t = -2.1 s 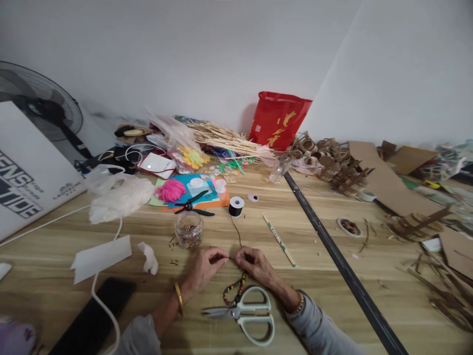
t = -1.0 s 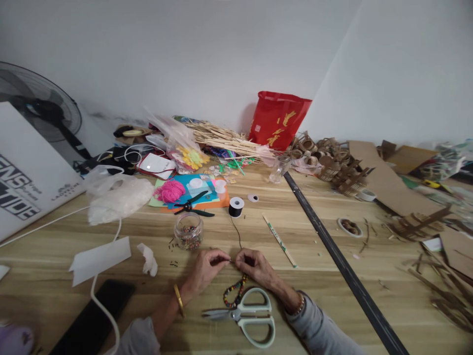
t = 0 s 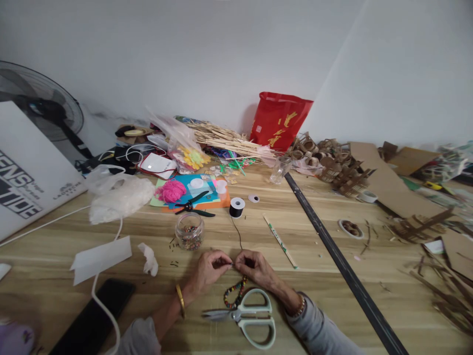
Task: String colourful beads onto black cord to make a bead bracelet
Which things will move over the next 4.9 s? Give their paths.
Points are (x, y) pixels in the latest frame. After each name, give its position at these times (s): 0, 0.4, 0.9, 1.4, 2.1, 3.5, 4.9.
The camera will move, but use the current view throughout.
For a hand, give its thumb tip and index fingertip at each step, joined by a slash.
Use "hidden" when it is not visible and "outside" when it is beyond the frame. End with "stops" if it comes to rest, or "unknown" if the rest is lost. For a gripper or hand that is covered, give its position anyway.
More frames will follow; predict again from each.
black cord strung with colourful beads: (236, 295) (236, 295) (236, 295) (235, 295) (236, 296) (230, 300) (231, 286)
left hand: (229, 266)/(232, 266) (230, 267)/(231, 268) (232, 266)/(231, 270) (232, 263)/(230, 269) (234, 257)/(233, 262) (224, 257)/(221, 265) (233, 269)/(230, 273)
right hand: (234, 265)/(236, 270) (234, 266)/(236, 270) (234, 264)/(237, 269) (236, 261)/(236, 268) (234, 266)/(235, 269) (245, 272)/(242, 275) (242, 274)/(239, 276)

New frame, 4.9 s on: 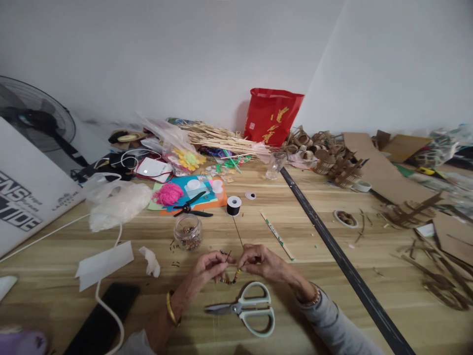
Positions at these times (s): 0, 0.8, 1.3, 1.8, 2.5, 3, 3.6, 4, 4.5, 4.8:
black cord strung with colourful beads: (229, 281) (225, 285) (222, 284) (221, 283) (226, 268) (226, 272) (226, 279) (227, 288) (223, 290) (219, 290)
left hand: (230, 266)/(228, 270) (240, 271)/(235, 277) (237, 268)/(232, 273) (235, 265)/(232, 272) (213, 249)/(210, 254) (213, 248)/(209, 254) (225, 261)/(221, 266) (242, 272)/(240, 277) (241, 266)/(236, 270) (239, 267)/(234, 271)
right hand: (239, 269)/(237, 272) (235, 266)/(239, 270) (238, 261)/(235, 255) (234, 266)/(234, 269) (246, 260)/(249, 263) (250, 258)/(252, 263) (242, 267)/(242, 269) (238, 270)/(241, 271) (237, 264)/(241, 270) (238, 263)/(242, 270)

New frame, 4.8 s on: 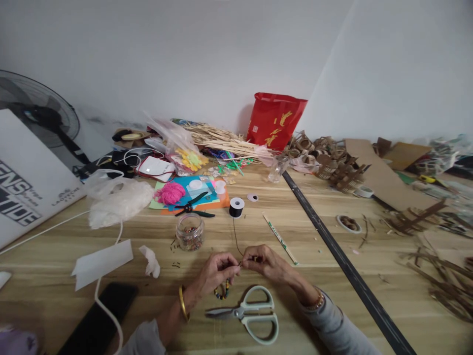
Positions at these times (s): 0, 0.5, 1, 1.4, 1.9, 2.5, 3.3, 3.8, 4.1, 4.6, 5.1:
black cord strung with colourful beads: (222, 292) (217, 296) (217, 294) (220, 289) (227, 269) (228, 274) (225, 287) stops
left hand: (243, 269)/(237, 272) (238, 271)/(231, 276) (237, 268)/(231, 273) (233, 266)/(231, 273) (209, 248)/(209, 256) (214, 252)/(215, 260) (241, 271)/(235, 275) (242, 271)/(237, 279) (241, 269)/(237, 276) stops
right hand: (242, 265)/(246, 273) (244, 267)/(240, 265) (234, 272)/(231, 272) (241, 270)/(236, 271) (255, 262)/(255, 267) (248, 267)/(250, 275) (241, 271)/(240, 275) (240, 270)/(236, 278) (239, 271)/(234, 275) stops

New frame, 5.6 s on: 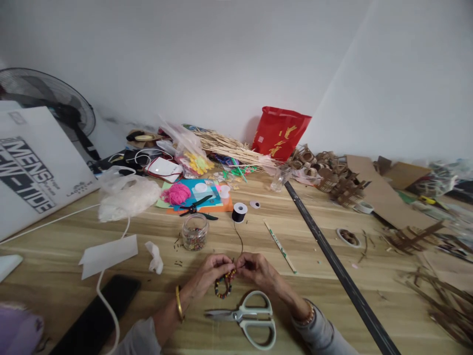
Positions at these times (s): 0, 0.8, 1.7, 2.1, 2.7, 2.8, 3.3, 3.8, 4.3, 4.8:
black cord strung with colourful beads: (223, 289) (223, 289) (220, 299) (219, 300) (223, 299) stops
left hand: (236, 265)/(233, 272) (235, 266)/(231, 269) (240, 279)/(231, 285) (241, 282)/(232, 290) (239, 282)/(233, 295) (239, 282)/(233, 295) (236, 282)/(234, 288) (235, 275)/(233, 284) (237, 273)/(233, 284) (237, 274)/(232, 278)
right hand: (236, 270)/(236, 273) (240, 274)/(239, 276) (239, 279)/(235, 279) (238, 276)/(231, 282) (239, 274)/(236, 285) (238, 274)/(235, 284) (240, 273)/(233, 275) (239, 276)/(235, 279) stops

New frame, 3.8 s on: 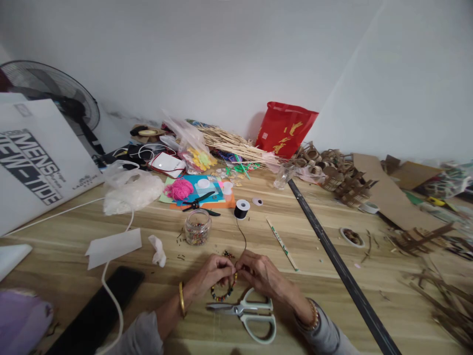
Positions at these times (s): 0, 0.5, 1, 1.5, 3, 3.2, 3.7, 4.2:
black cord strung with colourful beads: (224, 292) (223, 291) (224, 291) (224, 288) (242, 280) (243, 278) (241, 272) (240, 270)
left hand: (237, 271)/(235, 280) (239, 268)/(235, 279) (239, 270)/(234, 273) (237, 270)/(232, 270) (238, 269)/(240, 280) (239, 269)/(242, 278) (237, 265)/(239, 272) (235, 262)/(234, 270)
right hand: (241, 272)/(237, 274) (241, 270)/(237, 275) (242, 273)/(238, 275) (233, 279)/(232, 287) (239, 275)/(235, 272) (239, 275)/(235, 271) (242, 268)/(242, 269) (245, 268)/(247, 271)

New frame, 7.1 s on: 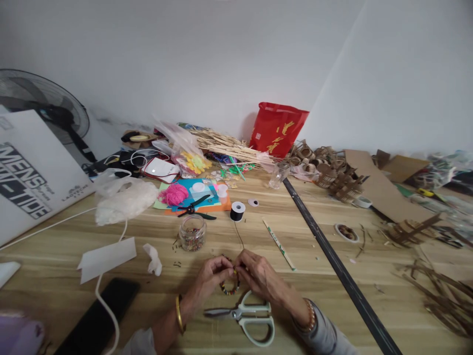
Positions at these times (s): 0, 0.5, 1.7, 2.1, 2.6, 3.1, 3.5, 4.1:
black cord strung with colourful beads: (230, 287) (227, 283) (224, 286) (228, 289) (229, 282) (230, 279) (231, 276) (229, 282)
left hand: (237, 271)/(233, 274) (233, 265)/(230, 270) (230, 268)/(228, 271) (227, 270)/(230, 276) (228, 272)/(232, 280) (229, 273)/(233, 281) (230, 271)/(233, 279) (229, 268)/(232, 275)
right hand: (238, 268)/(237, 273) (239, 263)/(236, 260) (233, 269)/(228, 274) (232, 269)/(233, 275) stops

